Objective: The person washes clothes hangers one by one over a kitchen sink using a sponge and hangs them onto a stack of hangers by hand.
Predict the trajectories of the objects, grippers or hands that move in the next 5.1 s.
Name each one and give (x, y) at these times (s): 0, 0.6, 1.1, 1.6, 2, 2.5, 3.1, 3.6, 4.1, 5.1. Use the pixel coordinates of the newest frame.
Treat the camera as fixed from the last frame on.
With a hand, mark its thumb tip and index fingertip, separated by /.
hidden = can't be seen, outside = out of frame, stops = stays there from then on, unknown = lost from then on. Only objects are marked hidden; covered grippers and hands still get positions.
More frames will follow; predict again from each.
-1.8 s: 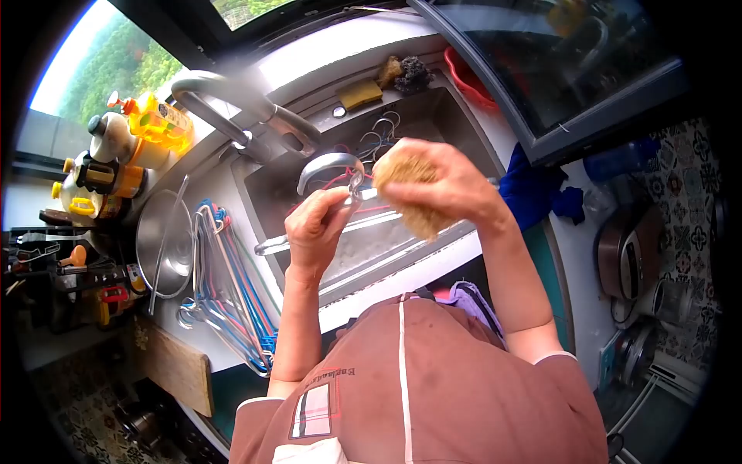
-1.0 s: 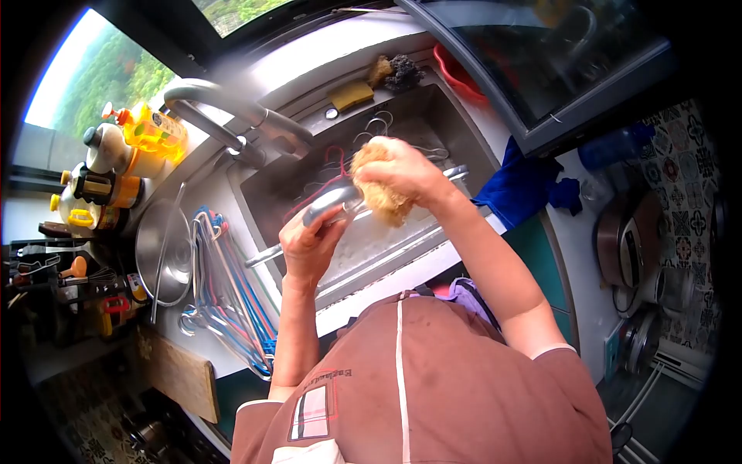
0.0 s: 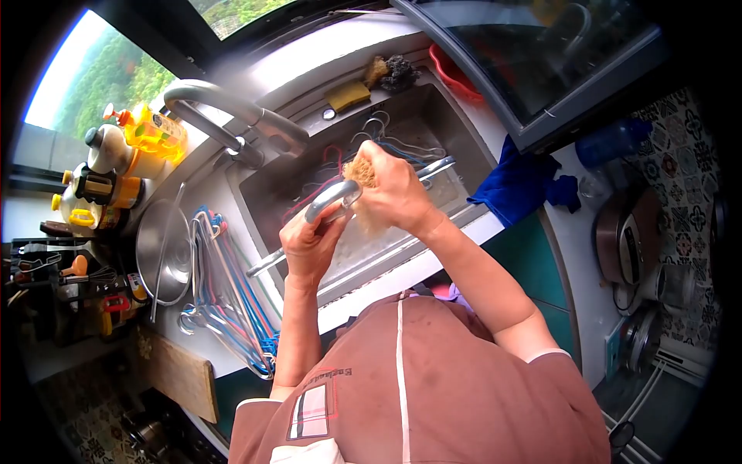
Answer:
silver metal hanger: (347, 209) (339, 209) (335, 213) (339, 211) (327, 214) (321, 219) (340, 219) (333, 227) (333, 225) (390, 103)
tan loofah sponge: (364, 183) (356, 200) (390, 183) (429, 155) (448, 149) (456, 157) (417, 166) (453, 151) (467, 155) (422, 177)
left hand: (345, 217)/(337, 202) (339, 215)/(328, 203) (328, 227)/(319, 216) (333, 229)/(320, 218) (316, 237)/(302, 226) (300, 240)/(285, 229) (325, 239)/(312, 226) (314, 245)/(303, 236) (315, 244)/(304, 233) (404, 141)/(394, 127)
right hand: (350, 183)/(361, 164) (344, 205)/(357, 184) (377, 176)/(390, 157) (418, 144)/(432, 133) (434, 136)/(447, 126) (450, 135)/(454, 131) (416, 163)/(420, 151) (443, 133)/(450, 128) (466, 135)/(469, 130) (404, 173)/(417, 156)

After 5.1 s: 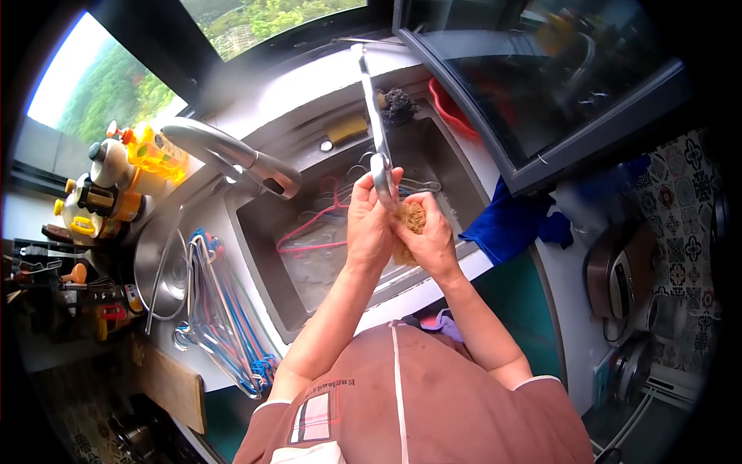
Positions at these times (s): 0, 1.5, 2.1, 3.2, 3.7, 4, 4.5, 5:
silver metal hanger: (380, 151) (339, 250) (321, 234) (299, 256) (297, 263) (293, 262) (299, 264) (301, 266)
tan loofah sponge: (408, 226) (437, 211) (433, 184) (314, 253) (302, 262) (313, 267) (333, 243) (319, 279)
left hand: (392, 190)/(384, 174) (322, 264)/(323, 255) (310, 247)/(315, 248) (296, 264)/(305, 266) (294, 267)/(303, 269) (292, 270)/(300, 272) (285, 278)/(293, 282) (292, 278)/(300, 279)
right hand: (390, 221)/(404, 204) (433, 215)/(441, 195) (424, 181)/(427, 169) (310, 252)/(305, 233) (298, 254)/(299, 242) (296, 244)/(299, 230) (320, 223)/(323, 207) (300, 274)/(306, 258)

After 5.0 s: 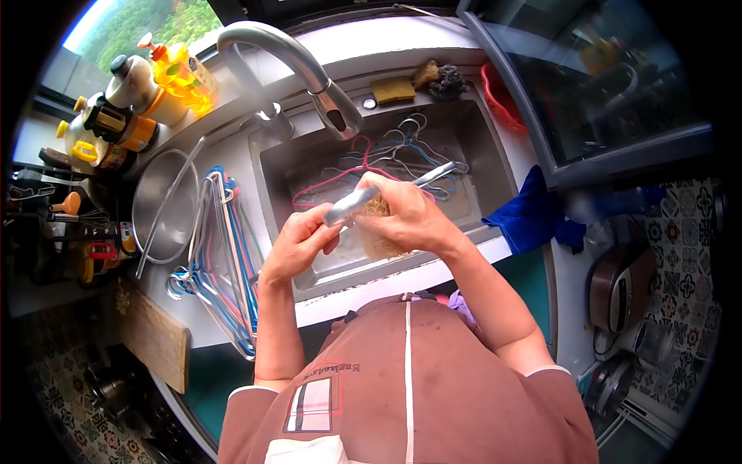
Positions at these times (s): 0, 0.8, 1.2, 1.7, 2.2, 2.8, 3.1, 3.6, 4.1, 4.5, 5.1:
silver metal hanger: (352, 212) (361, 211) (355, 207) (364, 212) (346, 223) (345, 221) (348, 235) (339, 227) (354, 227) (346, 231) (371, 224)
tan loofah sponge: (377, 227) (375, 208) (405, 203) (364, 211) (402, 197) (386, 208) (430, 188) (442, 194) (418, 189) (460, 195) (461, 189)
left hand: (340, 224)/(348, 227) (344, 224)/(353, 218) (332, 226)/(340, 216) (346, 223)/(355, 218) (337, 242)/(340, 235) (322, 247)/(329, 240) (321, 262)/(331, 255) (311, 248)/(318, 238) (350, 256)/(354, 247) (317, 249)/(321, 248) (356, 246)/(362, 243)
right hand: (357, 218)/(364, 203) (363, 186)/(375, 178) (386, 176)/(398, 169) (353, 204)/(370, 185) (386, 177)/(401, 167) (377, 189)/(391, 177) (421, 166)/(434, 156) (429, 171)/(438, 163) (416, 169)/(421, 162) (442, 166)/(441, 165) (420, 178)/(420, 166)

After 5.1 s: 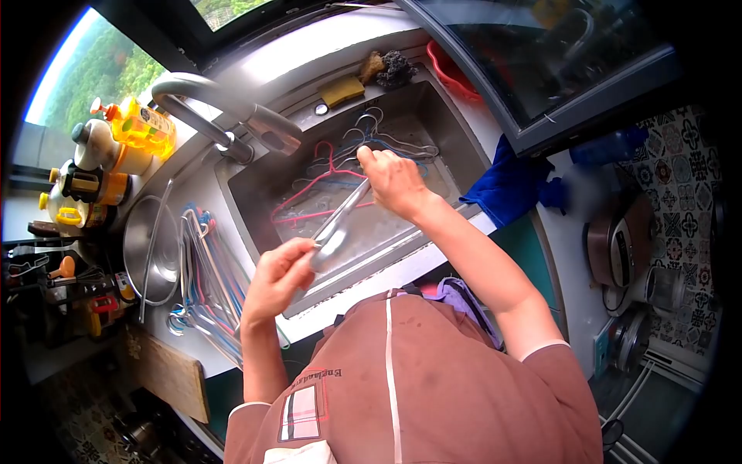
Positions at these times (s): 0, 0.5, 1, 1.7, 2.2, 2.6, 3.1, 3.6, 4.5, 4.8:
silver metal hanger: (325, 234) (309, 232) (316, 237) (283, 231) (310, 228) (323, 217) (340, 203) (340, 161) (340, 108) (348, 103)
tan loofah sponge: (411, 178) (411, 172) (373, 198) (401, 178) (382, 169) (381, 171) (377, 174) (348, 189) (328, 243) (350, 231)
left hand: (313, 259)/(320, 254) (284, 269)/(292, 265) (295, 279)/(298, 271) (253, 257)/(261, 255) (291, 257)/(300, 254) (302, 265)/(314, 255) (320, 240)/(330, 235) (324, 182)/(335, 182) (316, 111)/(334, 107) (326, 112)/(343, 109)
right hand: (375, 174)/(371, 163) (394, 143)/(396, 139) (357, 171)/(363, 162) (411, 157)/(406, 146) (380, 140)/(386, 135) (379, 136)/(382, 131) (376, 142)/(382, 136) (346, 153)/(351, 148) (303, 216)/(304, 212) (328, 225)/(325, 215)

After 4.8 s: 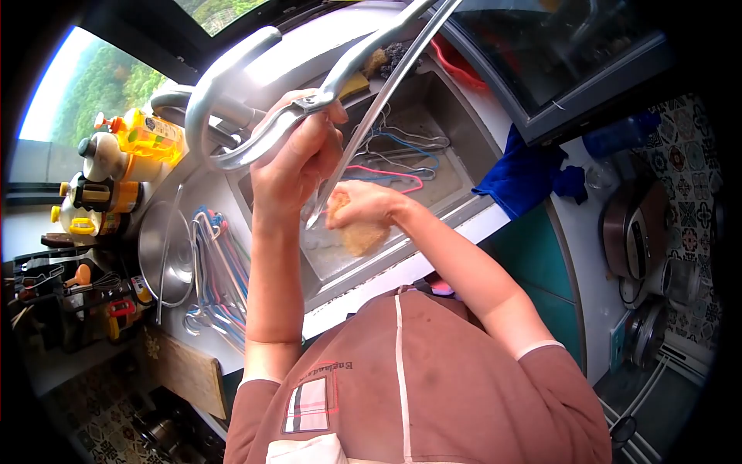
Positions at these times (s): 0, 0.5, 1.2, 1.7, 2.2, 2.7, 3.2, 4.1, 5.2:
silver metal hanger: (336, 104) (354, 100) (330, 98) (320, 127) (305, 158) (291, 199) (268, 223) (234, 291) (223, 287)
tan loofah sponge: (357, 229) (341, 241) (350, 231) (435, 168) (349, 232) (314, 266) hidden hidden (413, 182)
left hand: (314, 116)/(332, 111) (340, 120)/(353, 106) (307, 103)/(332, 93) (252, 169)/(274, 164) (222, 221)/(250, 210) (194, 244)/(212, 221) (207, 278)/(222, 249) (229, 341)/(219, 332) (261, 288)/(259, 280)
right hand: (335, 224)/(331, 213) (310, 221)/(306, 217) (334, 211)/(333, 188) (417, 139)/(415, 117) (321, 194)/(315, 182) (298, 236)/(291, 242) (276, 255)/(247, 264) (261, 293)/(252, 298) (405, 149)/(392, 155)

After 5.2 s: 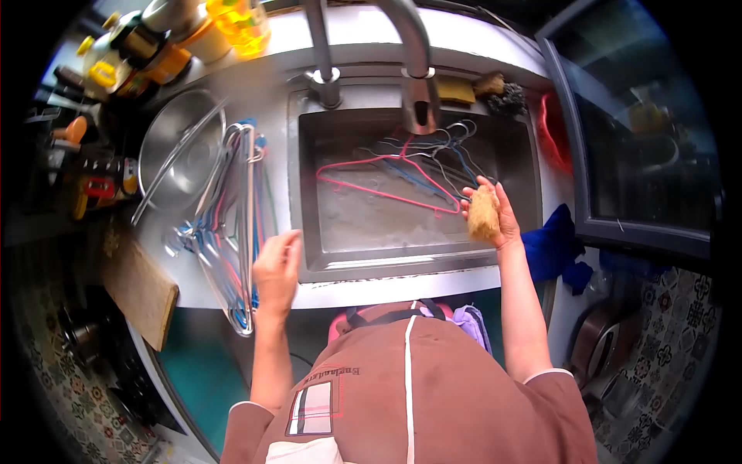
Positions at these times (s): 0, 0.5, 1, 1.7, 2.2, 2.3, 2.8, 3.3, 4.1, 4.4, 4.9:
tan loofah sponge: (482, 215) (495, 236) (497, 234) (497, 198) (484, 198) (477, 195) (513, 195) (504, 200) (506, 226) (510, 238) (469, 225)
pink plastic hanger: (391, 181) (397, 178) (405, 189) (429, 201) (410, 220) (408, 220) (395, 230) (417, 218) (429, 213) (432, 211) (422, 212)
left hand: (295, 244)/(295, 234) (385, 167)/(385, 159) (401, 174)/(401, 169) (438, 202)/(439, 195) (437, 218)/(429, 213) (435, 219)/(426, 215) (435, 220)/(420, 217) (444, 209)/(441, 201) (436, 215)/(427, 215) (436, 220)/(431, 216) (430, 223)/(434, 216)
right hand: (493, 185)/(476, 181) (501, 221)/(495, 216) (501, 222)/(496, 217) (491, 195)/(497, 172) (489, 206)/(492, 189) (482, 204)/(487, 193) (457, 208)/(453, 200) (510, 183)/(513, 160) (495, 222)/(495, 204) (502, 232)/(497, 208) (466, 213)/(467, 196)

